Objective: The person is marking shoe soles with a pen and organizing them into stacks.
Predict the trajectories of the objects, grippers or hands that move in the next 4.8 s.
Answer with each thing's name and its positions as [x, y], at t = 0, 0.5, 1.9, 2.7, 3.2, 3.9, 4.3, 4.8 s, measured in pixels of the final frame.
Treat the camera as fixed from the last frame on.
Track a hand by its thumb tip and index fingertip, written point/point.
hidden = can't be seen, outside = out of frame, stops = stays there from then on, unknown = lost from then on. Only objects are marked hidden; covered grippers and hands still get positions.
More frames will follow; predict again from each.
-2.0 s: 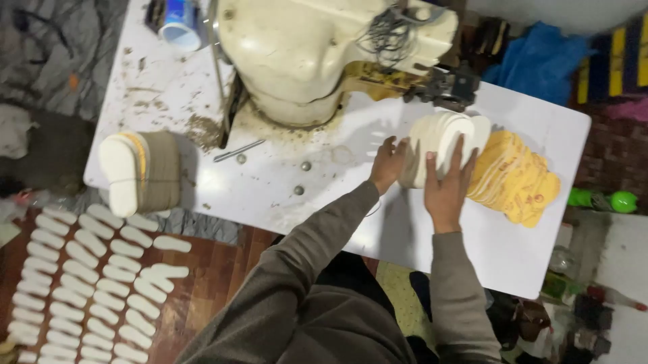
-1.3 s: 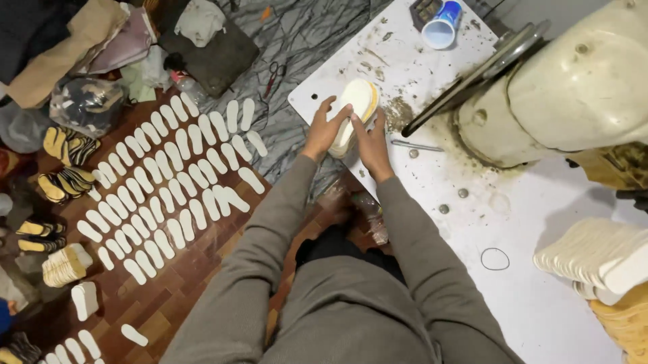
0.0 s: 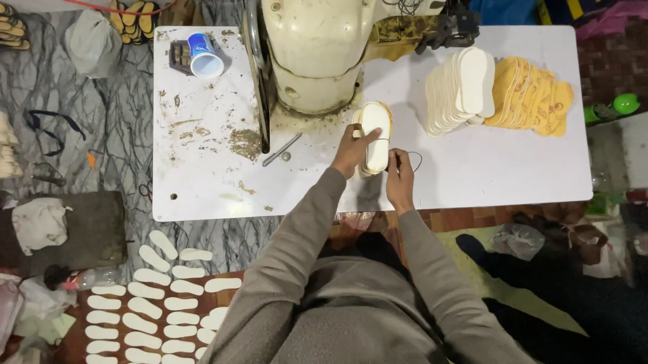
black rubber band: [383, 143] [383, 147] hidden [421, 173] stops
silver pen: [281, 150] [281, 150] [281, 150] [281, 150] [281, 150] [281, 150] [282, 148] [308, 182]
pair of yellow-backed white soles: hidden hidden [382, 116] [283, 174] [261, 202] [244, 206] [244, 206] [265, 190]
left hand: [381, 128]/[363, 129] [380, 126]/[361, 127] [334, 158]/[335, 155] [274, 170]/[265, 153] [226, 201]/[251, 183] [203, 205]/[231, 184] [200, 194]/[239, 180] [226, 169]/[268, 154]
right hand: [395, 152]/[388, 153] [397, 153]/[390, 158] [378, 137]/[390, 113] [292, 194]/[292, 168] [267, 198]/[262, 187] [248, 188]/[242, 187] [282, 156]/[281, 150] [257, 192]/[274, 193]

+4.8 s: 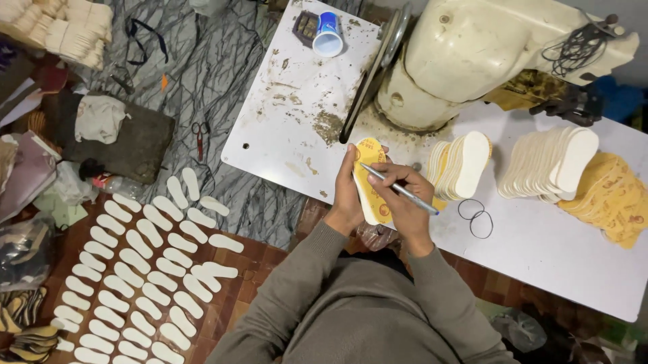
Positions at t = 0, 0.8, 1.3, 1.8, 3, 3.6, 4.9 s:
silver pen: [400, 189] [436, 192] [452, 207] [441, 210] [456, 218] [435, 213] [380, 184]
pair of yellow-backed white soles: [373, 180] [394, 177] [388, 179] [399, 186] [415, 189] [414, 185] [380, 166]
left hand: [350, 147]/[388, 148] [370, 140]/[411, 143] [374, 143]/[408, 140] [390, 158]/[411, 154] [407, 160]/[427, 157] [378, 145]/[413, 144] [353, 176]/[354, 173]
right hand: [372, 178]/[387, 186] [407, 176]/[418, 181] [423, 185]/[432, 193] [407, 188]/[418, 194] [426, 192]/[436, 201] [411, 204]/[425, 190] [372, 184]/[376, 179]

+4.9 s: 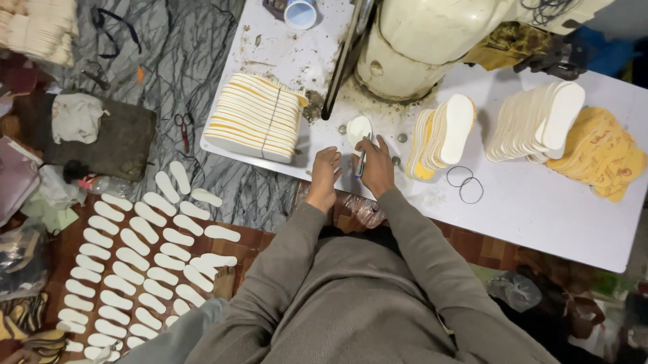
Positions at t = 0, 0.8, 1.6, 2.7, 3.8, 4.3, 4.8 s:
silver pen: [363, 157] [461, 151] [427, 174] [432, 169] [459, 182] [434, 185] [441, 178]
pair of yellow-backed white soles: hidden [464, 116] [376, 149] [379, 157] [378, 158] [381, 168] [383, 165]
left hand: [333, 149]/[335, 147] [366, 139]/[367, 137] [346, 121]/[366, 113] [351, 112]/[397, 117] [345, 116]/[383, 110] [376, 126]/[380, 130] [376, 125]/[399, 130]
right hand: [354, 156]/[358, 151] [452, 138]/[460, 128] [398, 151]/[406, 155] [378, 155]/[393, 154] [410, 158]/[422, 165] [380, 165]/[395, 170] [393, 162]/[408, 167]

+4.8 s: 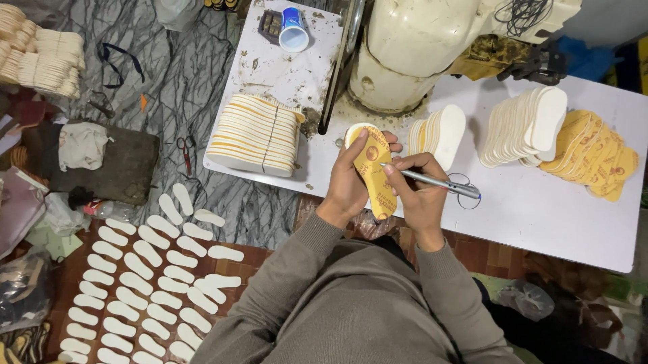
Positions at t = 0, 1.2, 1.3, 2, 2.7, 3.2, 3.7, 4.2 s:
silver pen: [431, 180] [408, 183] [400, 184] [339, 175] [449, 148] [440, 158] [435, 175] [430, 174]
pair of yellow-backed white soles: [374, 169] [366, 157] [364, 158] [323, 155] [327, 152] stops
pair of yellow-backed white soles: hidden hidden hidden hidden [453, 124] [409, 127] [386, 145] [377, 179]
left hand: [367, 133]/[389, 138] [333, 127]/[369, 117] [334, 126]/[366, 116] [299, 151]/[309, 147] [332, 151]/[345, 152] [371, 134]/[368, 127] [348, 133]/[358, 121] [355, 128]/[391, 126]
right hand: [385, 167]/[399, 172] [379, 161]/[389, 154] [370, 169]/[379, 164] [333, 172]/[331, 159] [433, 146]/[448, 134] [407, 149]/[421, 139] [418, 160]/[422, 162] [438, 151]/[389, 171]

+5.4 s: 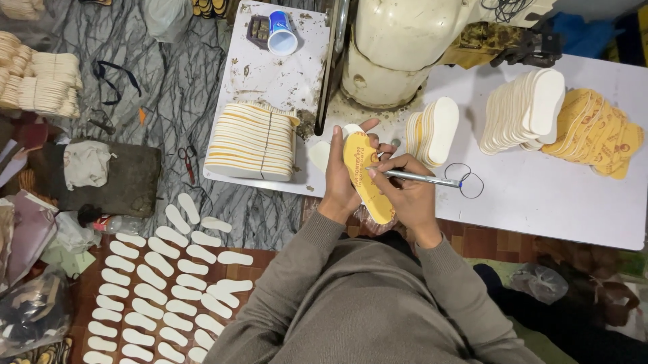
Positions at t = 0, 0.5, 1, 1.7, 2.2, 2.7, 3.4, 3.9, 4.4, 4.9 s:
silver pen: [419, 177] [446, 173] [422, 180] [429, 179] [439, 176] [405, 194] [454, 208] [515, 210] [457, 143] [454, 160]
pair of yellow-backed white soles: [368, 176] [369, 170] [372, 172] [373, 171] [373, 170] [370, 165] [428, 157] [520, 191] [512, 196] [512, 196]
pair of yellow-backed white soles: hidden hidden hidden hidden hidden hidden hidden hidden [464, 113] [421, 116]
left hand: [335, 130]/[376, 120] [341, 135]/[368, 121] [367, 140]/[363, 135] [365, 140]/[366, 131] [364, 139]/[366, 131] [338, 133]/[365, 123] [385, 137]/[403, 136] [409, 158]/[420, 163] [416, 149]/[425, 152] [415, 111]/[398, 100]
right hand: [370, 168]/[383, 171] [403, 163]/[413, 166] [376, 167]/[387, 172] [383, 167]/[394, 171] [390, 168]/[400, 169] [376, 189]/[382, 167] [428, 188]/[438, 176] [514, 201]/[521, 199] [443, 137]/[459, 126] [420, 146]/[431, 139]

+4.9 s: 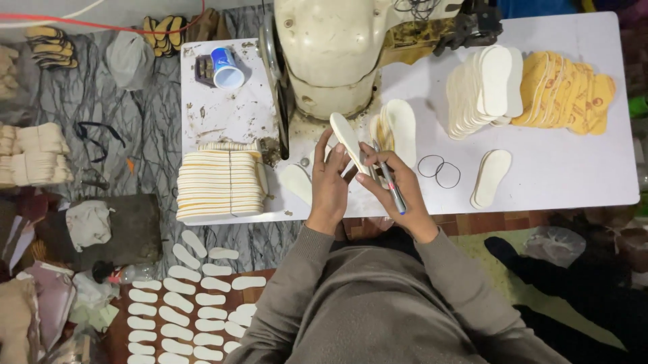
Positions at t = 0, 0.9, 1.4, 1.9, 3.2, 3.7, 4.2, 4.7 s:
silver pen: [390, 182] [378, 179] [364, 185] [365, 185] [376, 191] [381, 190] [349, 208] [362, 205]
pair of yellow-backed white soles: [350, 144] [327, 186] [328, 189] [326, 190] [321, 191] [323, 189] [315, 181] [330, 194]
left hand: [341, 143]/[330, 128] [297, 158]/[336, 145] [299, 166]/[333, 149] [294, 166]/[332, 147] [309, 168]/[314, 158] [308, 168]/[314, 156] [285, 163]/[313, 146] [303, 165]/[330, 146]
right hand: [353, 176]/[364, 165] [383, 156]/[342, 181] [314, 186]/[324, 183] [318, 183]/[329, 182] [329, 190]/[341, 193] [334, 185]/[345, 188] [318, 208]/[323, 186] [342, 195]/[345, 184]

